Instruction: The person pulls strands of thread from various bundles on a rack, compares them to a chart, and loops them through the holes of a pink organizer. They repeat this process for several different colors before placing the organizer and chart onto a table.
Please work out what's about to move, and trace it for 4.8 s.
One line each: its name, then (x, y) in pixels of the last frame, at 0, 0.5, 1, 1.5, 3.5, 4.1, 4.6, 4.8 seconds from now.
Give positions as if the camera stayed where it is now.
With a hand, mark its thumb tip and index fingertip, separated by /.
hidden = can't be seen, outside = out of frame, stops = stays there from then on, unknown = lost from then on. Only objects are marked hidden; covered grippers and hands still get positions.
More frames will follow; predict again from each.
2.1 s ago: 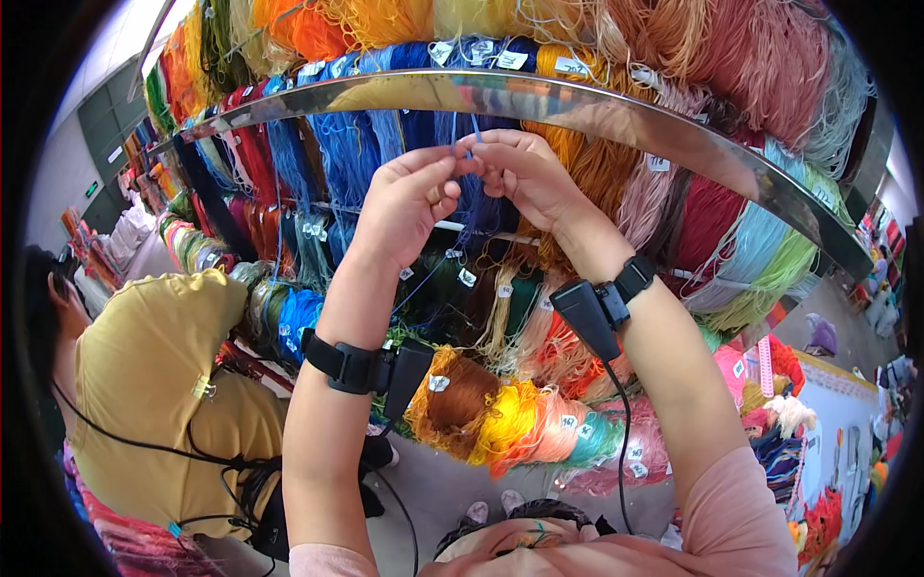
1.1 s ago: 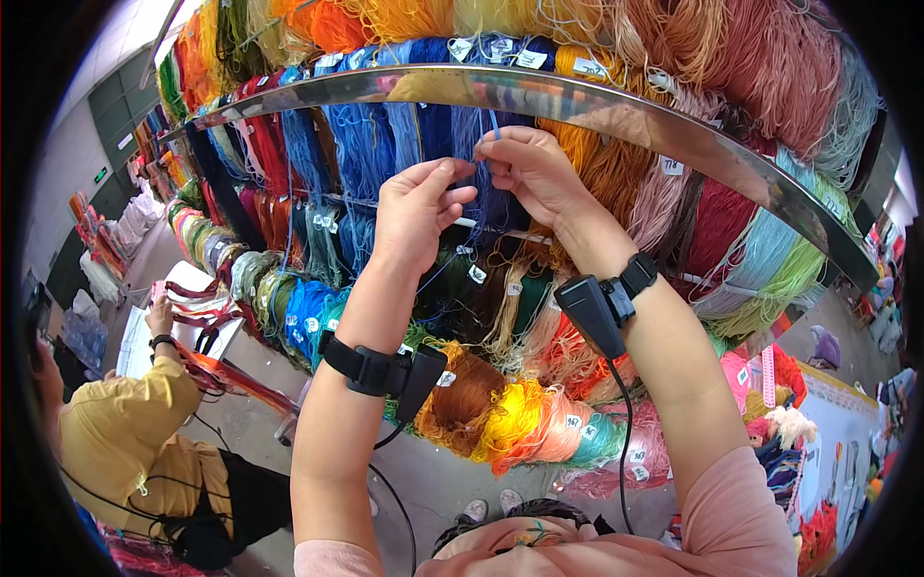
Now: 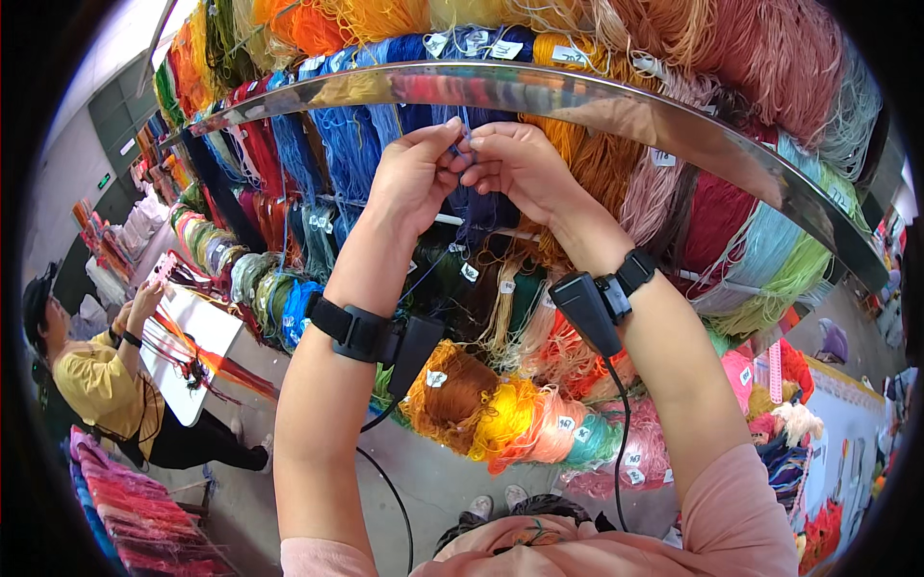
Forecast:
blue thread strand: (463, 141) (458, 144) (410, 120) (331, 419) hidden hidden hidden hidden
left hand: (453, 122)/(460, 134) (451, 120)/(461, 132) (410, 122)/(422, 127) outside unknown
right hand: (478, 139)/(463, 144) (473, 143)/(460, 152) (453, 146)/(435, 140) (449, 155)/(441, 130) unknown

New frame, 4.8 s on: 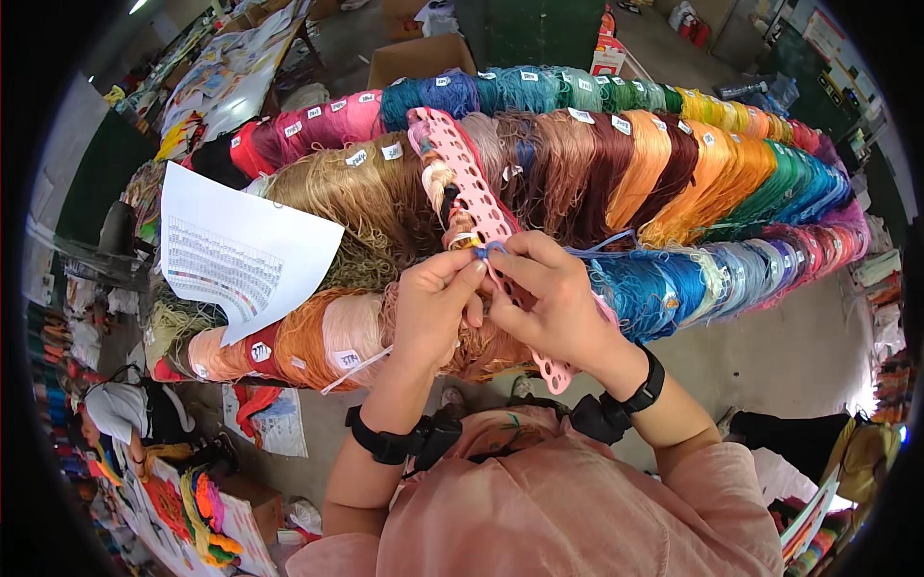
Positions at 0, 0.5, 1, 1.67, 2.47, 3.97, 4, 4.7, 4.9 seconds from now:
blue thread strand: (491, 250) (462, 266) (448, 291) (353, 371) (322, 403) stops
pink thread organizer with holes: (491, 238) (496, 240) (483, 247) (459, 248) (476, 237) (446, 313) stops
printed paper color chart: (243, 251) (243, 251) (243, 251) (243, 251) (247, 236) (213, 225) (212, 226) (209, 237) (250, 212)
left hand: (477, 264)/(490, 258) (413, 286)/(420, 278) (407, 316)/(426, 287) (233, 442)/(241, 449) (186, 269)/(169, 251) (154, 311)/(146, 268) (156, 310)/(149, 268) (175, 283)/(178, 252) unknown
right hand: (504, 294)/(499, 258) (513, 293)/(506, 254) (504, 296)/(495, 262) (491, 314)/(483, 269) (543, 294)/(537, 271) (265, 215)/(265, 207) (265, 217)/(266, 208) unknown

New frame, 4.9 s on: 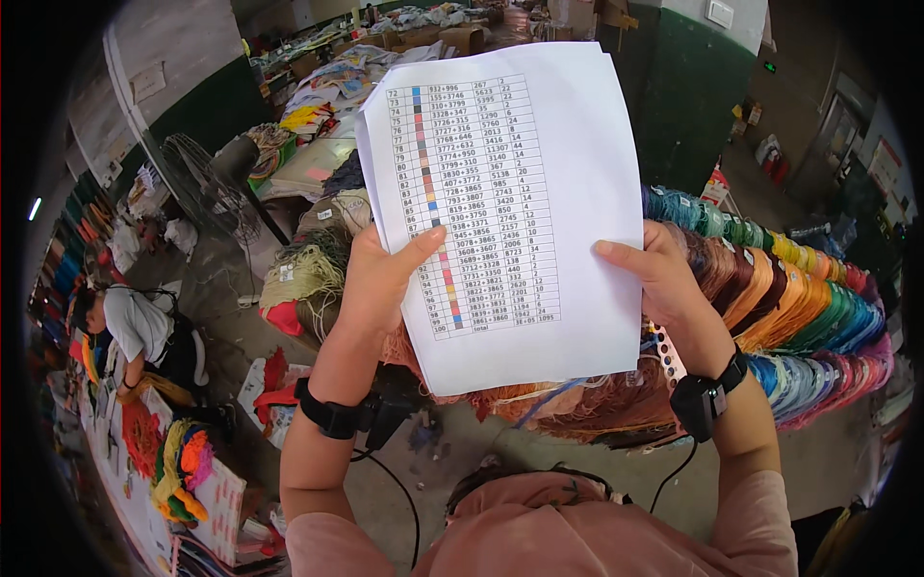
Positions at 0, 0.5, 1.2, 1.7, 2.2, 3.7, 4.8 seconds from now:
white thread strand: hidden hidden hidden (510, 262) (483, 261) (498, 267) (496, 275)
printed paper color chart: (505, 216) (497, 236) (337, 276) (343, 277) (352, 263) (341, 265) (341, 265)
right hand: (602, 246)/(588, 233) (594, 253)/(580, 244) (572, 274)/(562, 278) (539, 292)/(535, 288) (487, 271)/(485, 273) (509, 264)/(503, 269) (510, 298)/(503, 300)

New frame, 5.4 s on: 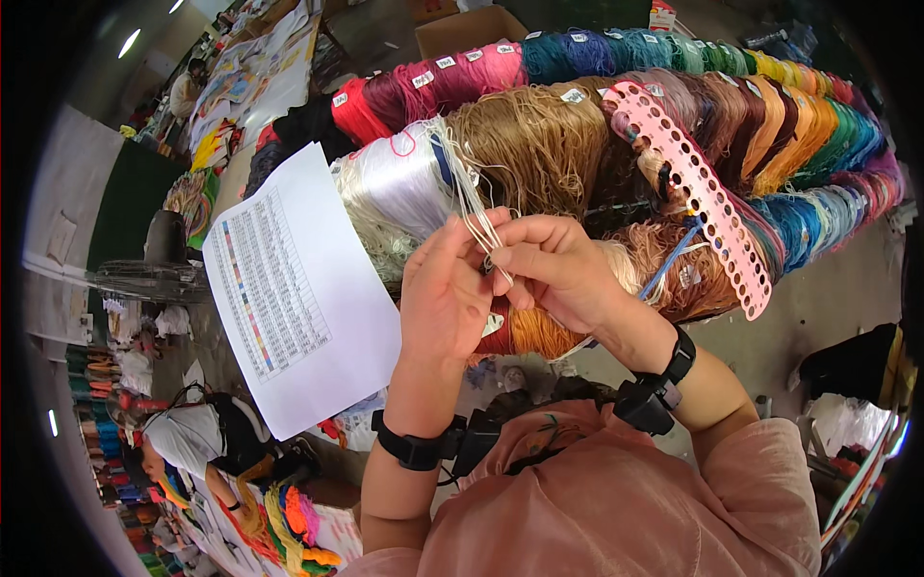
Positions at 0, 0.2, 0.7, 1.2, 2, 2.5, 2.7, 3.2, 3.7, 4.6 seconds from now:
white thread strand: (476, 216) (485, 211) (505, 178) (484, 226) (422, 319) outside (389, 574) (381, 563) (643, 451) (704, 236)
pink thread organizer with holes: (697, 195) (697, 195) (697, 195) (697, 195) (697, 195) (697, 195) (697, 195) (697, 195) (697, 195) (715, 207)
left hand: (452, 225)/(495, 220) (458, 224)/(495, 216) (476, 187)/(467, 179) (472, 206)/(492, 207) (368, 494)/(372, 497) (414, 574)/outside (368, 567)/(377, 568) outside/(329, 569) (491, 464)/(501, 457) (684, 241)/(684, 233)
right hand: (505, 249)/(489, 250) (503, 261)/(493, 263) (548, 223)/(537, 228) (516, 277)/(511, 271) (454, 162)/(422, 115) (464, 138)/(422, 97) (268, 374)/(240, 375) outside unknown

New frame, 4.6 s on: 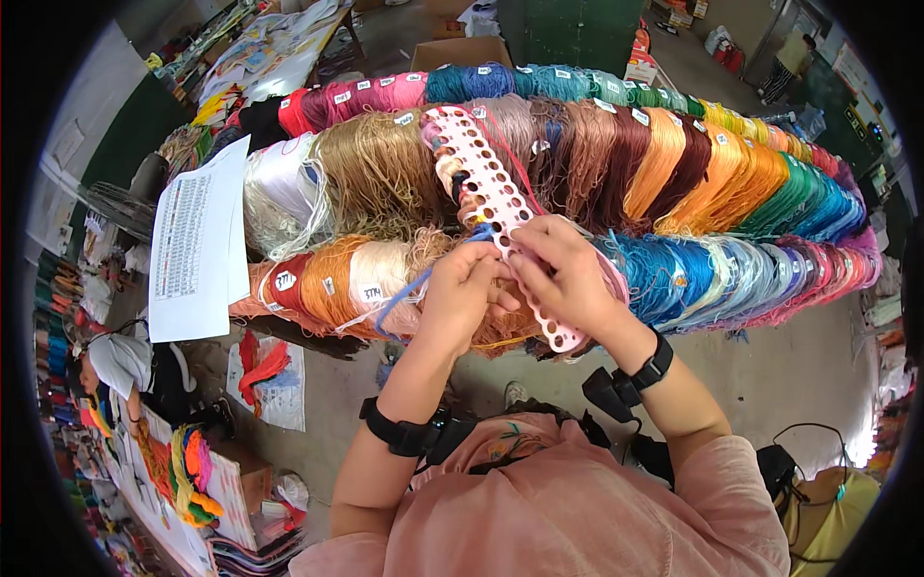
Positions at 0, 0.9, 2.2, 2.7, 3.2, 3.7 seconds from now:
white thread strand: (517, 255) (484, 265) (511, 288) (513, 288) (515, 304) (459, 308)
left hand: (490, 256)/(500, 251) (441, 259)/(448, 253) (481, 266)/(501, 259) (480, 265)/(497, 263) (493, 293)/(521, 285) (363, 332)/(378, 343)
right hand: (525, 262)/(519, 235) (520, 278)/(516, 246) (519, 280)/(515, 280) (523, 279)/(518, 278) (524, 276)/(519, 277) (517, 290)/(512, 254)

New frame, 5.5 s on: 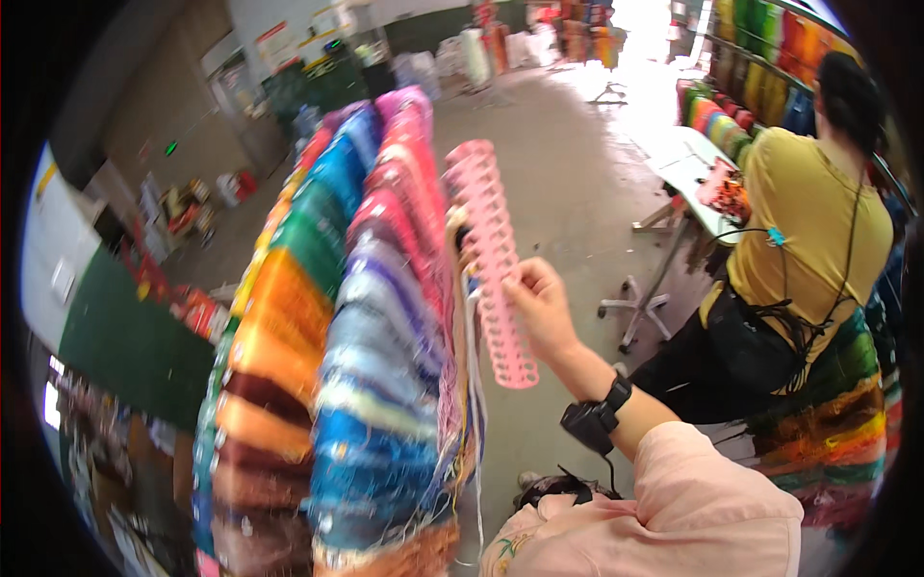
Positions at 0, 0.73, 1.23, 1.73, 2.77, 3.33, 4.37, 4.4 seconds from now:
pink thread organizer with holes: (494, 260) (618, 271) hidden hidden (625, 145) (645, 100) (676, 156) (677, 156)
printed paper color chart: hidden (537, 120) (591, 98) (625, 96) (668, 113) (675, 119) (657, 140) (657, 140)
right hand: (506, 282)/(511, 281) (621, 269)/(623, 269) (605, 165)/(604, 167) (637, 138)/(637, 141) (637, 123)/(641, 127) (642, 91)/(643, 94) (699, 154)/(703, 159) (709, 154)/(711, 159)

